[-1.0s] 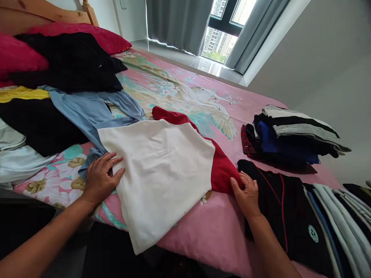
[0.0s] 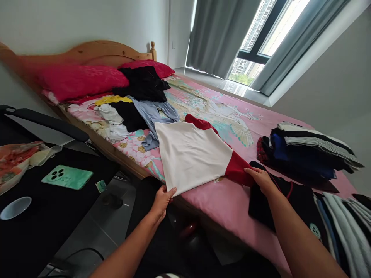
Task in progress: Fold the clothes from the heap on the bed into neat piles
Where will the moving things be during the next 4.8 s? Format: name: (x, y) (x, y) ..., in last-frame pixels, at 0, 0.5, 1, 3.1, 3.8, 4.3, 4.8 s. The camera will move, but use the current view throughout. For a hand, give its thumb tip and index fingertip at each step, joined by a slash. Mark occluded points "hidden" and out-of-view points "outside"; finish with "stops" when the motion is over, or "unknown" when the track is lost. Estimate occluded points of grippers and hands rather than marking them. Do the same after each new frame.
white T-shirt with red sleeves: (194, 155) (195, 161) (199, 163) (218, 172) (207, 171) (199, 168) (190, 168)
left hand: (178, 187)/(174, 187) (163, 194)/(165, 191) (162, 197)/(163, 189) (165, 166)/(163, 164) (156, 164)/(153, 165) (156, 165)/(154, 167) (153, 165)/(153, 169)
right hand: (244, 169)/(245, 170) (239, 197)/(240, 198) (245, 205)/(243, 203) (237, 224)/(235, 218) (236, 224)/(233, 232) (219, 166)/(219, 166) (206, 130)/(206, 130)

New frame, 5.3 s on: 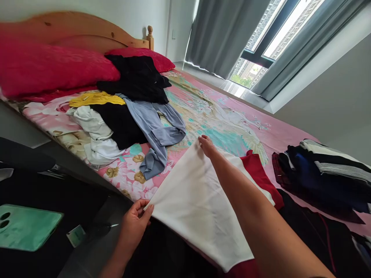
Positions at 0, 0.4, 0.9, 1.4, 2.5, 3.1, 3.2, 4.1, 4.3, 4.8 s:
white T-shirt with red sleeves: (209, 205) (220, 189) (228, 198) (233, 202) (236, 214) (229, 228) (234, 228) (232, 194) (231, 198) (231, 195)
left hand: (155, 204)/(152, 204) (173, 200)/(175, 189) (175, 195)/(175, 180) (175, 194)/(175, 179) (160, 209)/(154, 209) (146, 222)/(144, 210) (149, 218)/(147, 204) (172, 179)/(167, 178) (173, 186)/(166, 185) unknown

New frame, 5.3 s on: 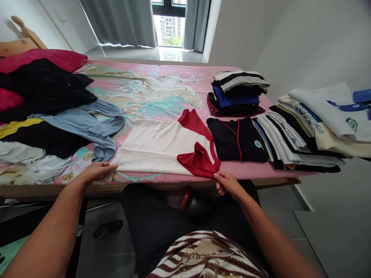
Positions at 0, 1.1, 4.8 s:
left hand: (120, 165)/(111, 169) (184, 149)/(183, 138) unknown

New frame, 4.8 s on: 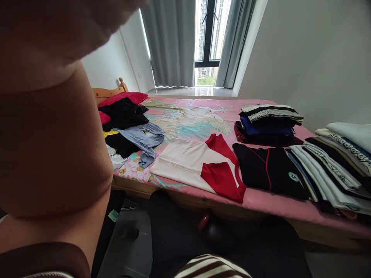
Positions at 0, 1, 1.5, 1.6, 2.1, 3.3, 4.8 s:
white T-shirt with red sleeves: (196, 164) (196, 164) (194, 155) (195, 155) (202, 161) (196, 165) (197, 164)

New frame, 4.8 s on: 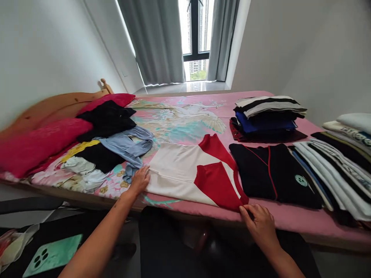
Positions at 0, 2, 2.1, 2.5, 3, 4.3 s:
white T-shirt with red sleeves: (190, 173) (188, 175) (188, 176) (188, 172) (182, 171) (184, 169)
left hand: (148, 175)/(151, 166) (142, 184)/(140, 188) (143, 186)/(141, 188) (145, 182)/(144, 179) (202, 173)/(203, 162) (193, 187)/(195, 177)
right hand: (241, 208)/(242, 209) (241, 209)/(241, 215) (240, 210)/(241, 214) (239, 207)/(240, 213) (239, 209)/(241, 209) (210, 189)/(207, 181)

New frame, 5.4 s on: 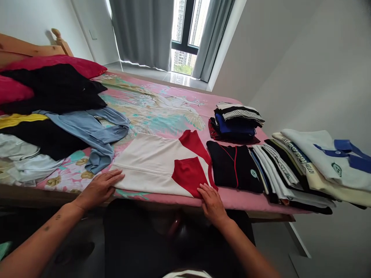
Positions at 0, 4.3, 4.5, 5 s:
white T-shirt with red sleeves: (165, 164) (161, 178) (163, 176) (164, 174)
left hand: (112, 187)/(124, 176) (181, 168)/(181, 165) (162, 161)/(162, 153) (140, 145)/(149, 140)
right hand: (207, 202)/(198, 189) (186, 163)/(190, 157) stops

